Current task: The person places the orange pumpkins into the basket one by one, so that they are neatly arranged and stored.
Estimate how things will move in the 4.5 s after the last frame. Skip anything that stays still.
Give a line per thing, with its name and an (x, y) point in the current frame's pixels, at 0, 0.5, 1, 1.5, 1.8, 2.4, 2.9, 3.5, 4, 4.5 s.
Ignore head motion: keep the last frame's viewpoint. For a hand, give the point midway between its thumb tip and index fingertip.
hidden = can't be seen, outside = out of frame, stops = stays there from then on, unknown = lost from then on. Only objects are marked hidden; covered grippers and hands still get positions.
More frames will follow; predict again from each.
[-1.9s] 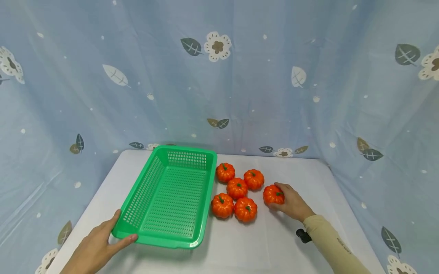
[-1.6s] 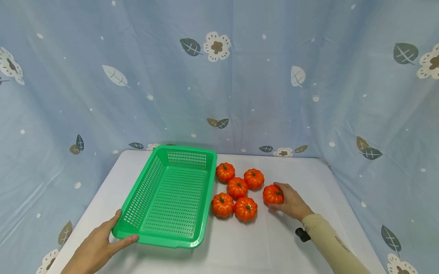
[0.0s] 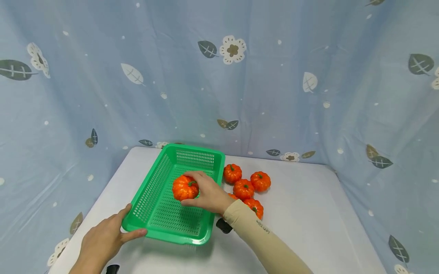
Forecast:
small orange pumpkin: (185, 188) (164, 194) (161, 205) (160, 211) stops
right hand: (179, 190) (157, 195) (154, 208) (157, 215) (154, 215) (153, 210) (168, 204) (213, 194) (239, 203) (250, 210)

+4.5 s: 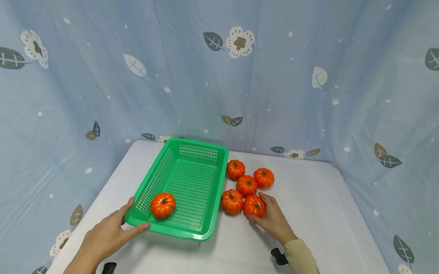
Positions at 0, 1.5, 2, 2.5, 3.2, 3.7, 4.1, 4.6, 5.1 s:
small orange pumpkin: (254, 207) (264, 208) (255, 208) (237, 205) (212, 197) (192, 198) (187, 197) (184, 208) (185, 211)
right hand: (253, 207) (262, 209) (253, 210) (233, 207) (207, 199) (186, 200) (181, 199) (179, 211) (181, 215)

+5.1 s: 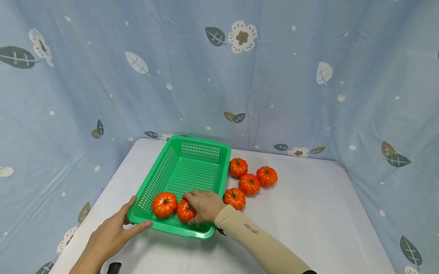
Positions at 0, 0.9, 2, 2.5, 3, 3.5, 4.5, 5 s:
small orange pumpkin: (234, 199) (234, 199) (234, 199) (234, 199) (232, 200) (231, 206) stops
right hand: (183, 213) (178, 210) (221, 181) (230, 190) (227, 199) (226, 206) (228, 210) (230, 208)

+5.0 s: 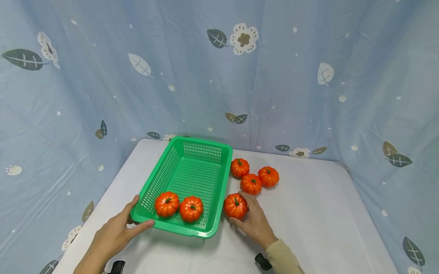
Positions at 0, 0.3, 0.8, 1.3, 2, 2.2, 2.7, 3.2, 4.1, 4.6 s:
small orange pumpkin: (235, 206) (240, 201) (239, 190) (228, 178) (194, 170) (186, 172) (177, 179) (178, 180) (180, 182) (181, 184)
right hand: (232, 208) (238, 203) (236, 192) (225, 179) (189, 170) (180, 171) (172, 178) (173, 180) (177, 182) (177, 184)

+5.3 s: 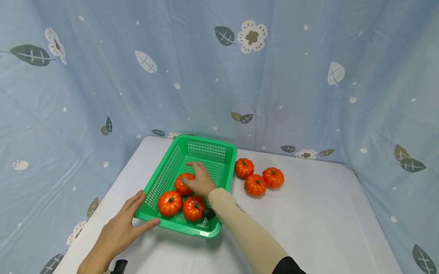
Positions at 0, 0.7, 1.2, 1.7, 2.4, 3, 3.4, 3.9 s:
right hand: (180, 172) (185, 169) (192, 169) (213, 166) (242, 175) (250, 181) (249, 184) (247, 191)

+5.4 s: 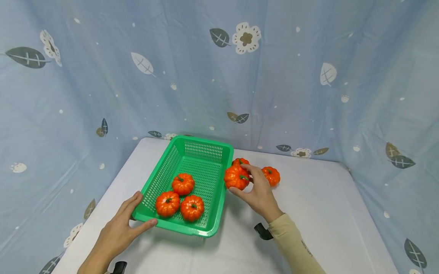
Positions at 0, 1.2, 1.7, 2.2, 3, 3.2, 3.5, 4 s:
small orange pumpkin: (237, 178) (208, 176) (205, 183) (204, 186) (205, 190) stops
right hand: (234, 179) (203, 177) (199, 186) (199, 188) (199, 191) stops

